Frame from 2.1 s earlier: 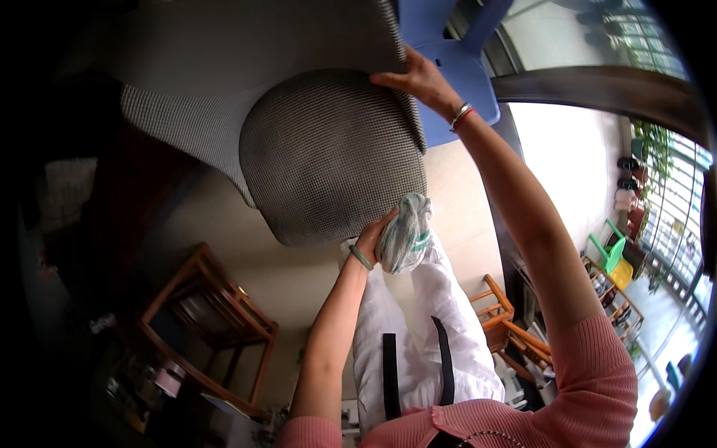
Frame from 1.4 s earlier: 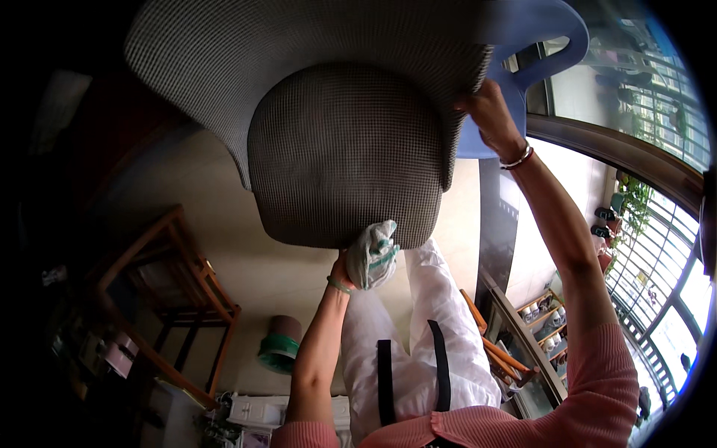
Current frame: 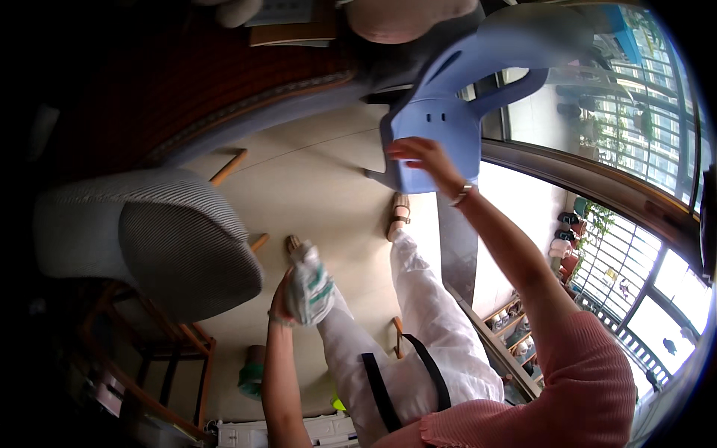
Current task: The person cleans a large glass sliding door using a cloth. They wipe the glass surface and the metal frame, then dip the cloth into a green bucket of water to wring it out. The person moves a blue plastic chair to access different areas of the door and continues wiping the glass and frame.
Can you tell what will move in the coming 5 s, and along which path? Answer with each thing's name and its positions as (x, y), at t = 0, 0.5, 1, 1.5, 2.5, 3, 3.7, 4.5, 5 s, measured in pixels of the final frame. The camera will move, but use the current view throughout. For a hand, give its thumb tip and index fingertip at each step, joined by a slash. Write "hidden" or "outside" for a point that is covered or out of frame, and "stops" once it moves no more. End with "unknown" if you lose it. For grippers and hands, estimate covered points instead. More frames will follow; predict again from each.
white cloth with green stripes: (309, 286) (414, 136) (335, 188) (232, 216) (559, 200) hidden hidden hidden hidden
blue plastic chair: (448, 112) (467, 107) (426, 133) (301, 155) (401, 210) (401, 210) hidden hidden hidden
left hand: (294, 263)/(306, 254) (418, 96)/(389, 86) (320, 135)/(311, 138) (204, 173)/(207, 177) (578, 176)/(560, 127) unknown
right hand: (404, 141)/(395, 145) (501, 96)/(500, 92) (475, 127)/(476, 126) (365, 124)/(374, 125) (598, 199)/(560, 157) unknown

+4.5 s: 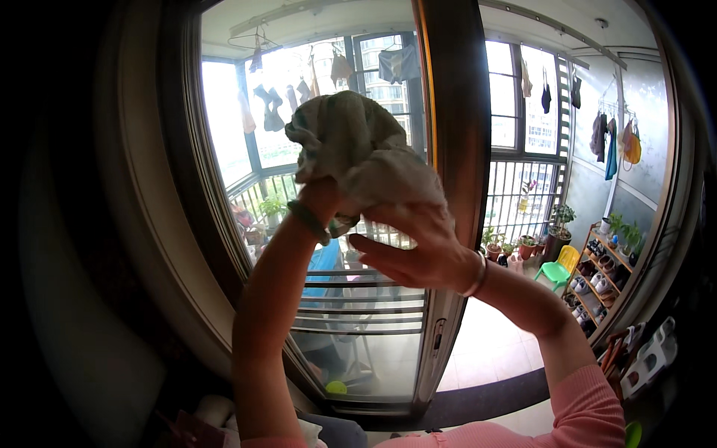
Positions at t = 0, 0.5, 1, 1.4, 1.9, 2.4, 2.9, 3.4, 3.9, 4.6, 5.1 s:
white cloth with green stripes: (364, 155) (375, 153) (342, 112) (330, 151) (305, 189) (245, 143) (294, 280) (234, 57) (227, 157) (298, 213) (338, 93)
left hand: (373, 164)/(374, 146) (371, 165)/(356, 131) (343, 96)/(323, 64) (340, 154)/(325, 118) (304, 184)/(284, 155) (235, 140)/(238, 119) (298, 281)/(286, 270) (225, 43)/(222, 25) (211, 142)/(207, 139) (292, 213)/(284, 224) (305, 103)/(297, 106)
right hand: (377, 230)/(368, 212) (387, 127)/(374, 92) (364, 88)/(356, 70) (357, 137)/(345, 106) (330, 176)/(311, 167) (245, 117)/(226, 99) (305, 274)/(285, 267) (233, 20)/(220, 15) (218, 135)/(205, 123) (317, 203)/(286, 199) (360, 87)/(366, 64)

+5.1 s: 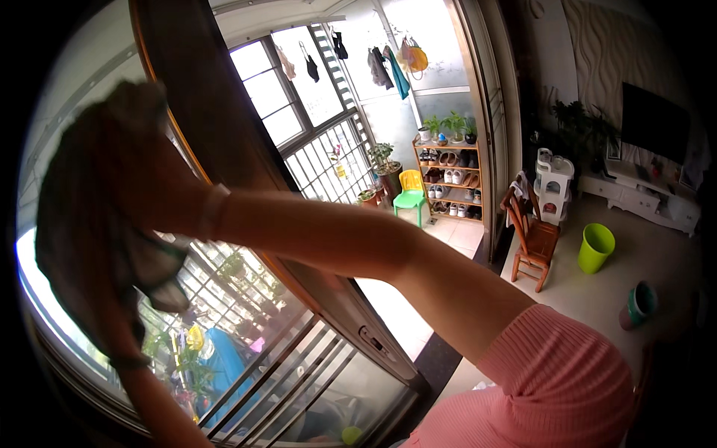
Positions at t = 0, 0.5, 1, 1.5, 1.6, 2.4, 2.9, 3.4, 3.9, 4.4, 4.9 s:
white cloth with green stripes: (101, 207) (295, 353) (109, 152) (200, 266) (263, 325) (259, 386) (258, 414) (217, 403) (186, 422) (311, 424) (183, 380)
left hand: (84, 241)/(82, 250) (295, 328)/(286, 338) (85, 82)/(87, 56) (189, 290)/(165, 272) (270, 333)/(236, 320) unknown
right hand: (111, 187)/(105, 152) (316, 347)/(301, 341) (98, 78)/(99, 41) (207, 277)/(189, 251) (279, 325)/(259, 310) unknown

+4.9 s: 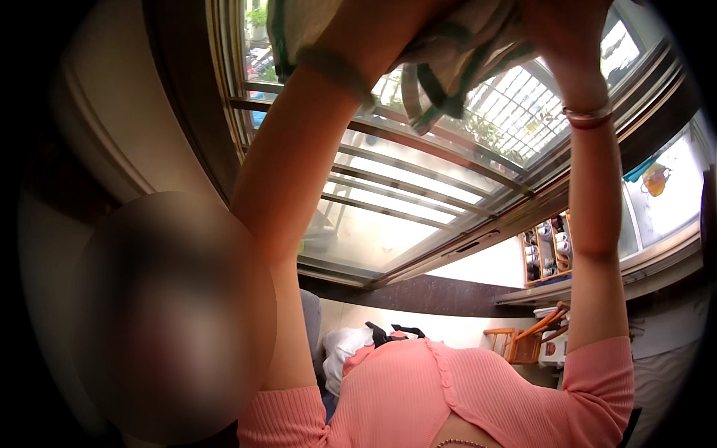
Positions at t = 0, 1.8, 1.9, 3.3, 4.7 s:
white cloth with green stripes: (437, 50) (430, 239) (426, 238) (293, 192) (343, 260)
right hand: outside (438, 248)/(443, 233) (437, 252)/(442, 236) (288, 213)/(277, 198) (316, 265)/(311, 262)

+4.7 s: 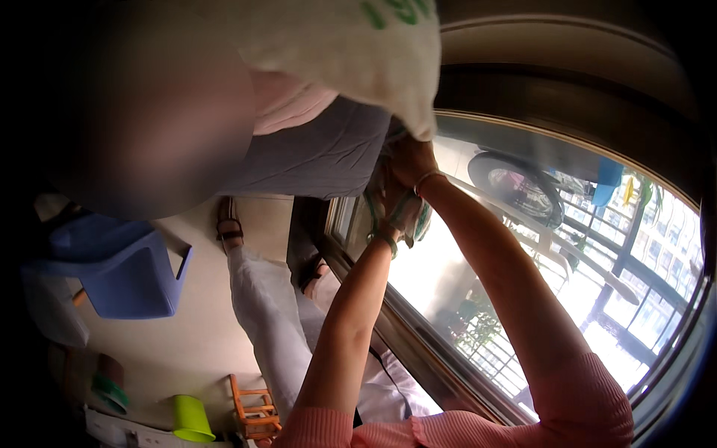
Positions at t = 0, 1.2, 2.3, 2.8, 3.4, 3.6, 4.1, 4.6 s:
white cloth with green stripes: (401, 202) (391, 184) (363, 252) (453, 197) (352, 225) (339, 247) (354, 181) (348, 194)
left hand: (417, 187)/(407, 164) (397, 163)/(385, 150) (392, 265)/(370, 246) (482, 224)/(447, 180) (361, 235)/(347, 229) (326, 257)/(331, 239) (362, 171)/(354, 162) (365, 221)/(352, 205)
right hand: (393, 152)/(393, 140) (408, 147)/(407, 131) (363, 242)/(358, 239) (450, 189)/(431, 163) (343, 199)/(337, 187) (330, 225)/(322, 218) (368, 160)/(361, 154) (349, 168)/(347, 161)

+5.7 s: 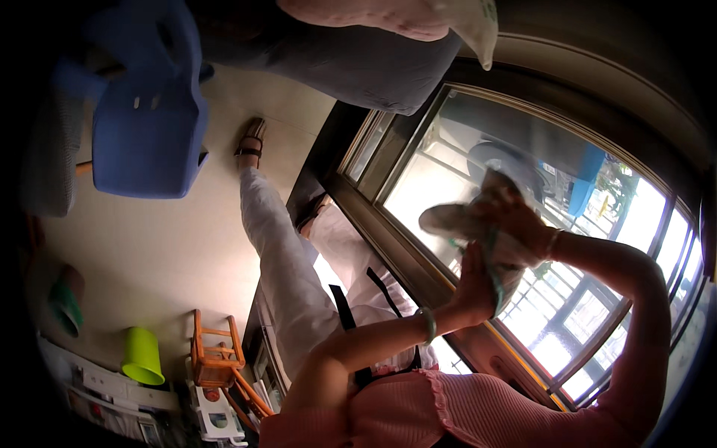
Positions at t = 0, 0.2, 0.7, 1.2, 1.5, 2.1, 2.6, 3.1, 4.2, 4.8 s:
white cloth with green stripes: (484, 233) (507, 187) (407, 166) (387, 215) (378, 223) (361, 249) (343, 278) (332, 299) (322, 318) (347, 326)
metal-framed glass sliding door: (583, 269) (583, 269) (583, 269) (567, 271) (550, 286) (517, 317) (480, 351) (461, 365) (443, 368) (448, 377)
left hand: (502, 285)/(481, 241) (525, 235)/(505, 193) (410, 191)/(414, 182) (394, 232)/(399, 226) (393, 249)/(395, 234) (377, 280)/(374, 267) (360, 308)/(355, 294) (341, 318)/(347, 312) (334, 341)/(336, 337) (363, 354)/(359, 334)
right hand: (497, 242)/(479, 216) (517, 186)/(509, 155) (411, 151)/(411, 136) (391, 195)/(393, 182) (382, 200)/(384, 189) (365, 237)/(366, 224) (348, 266)/(350, 251) (334, 284)/(336, 270) (327, 307)/(323, 295) (353, 331)/(354, 313)

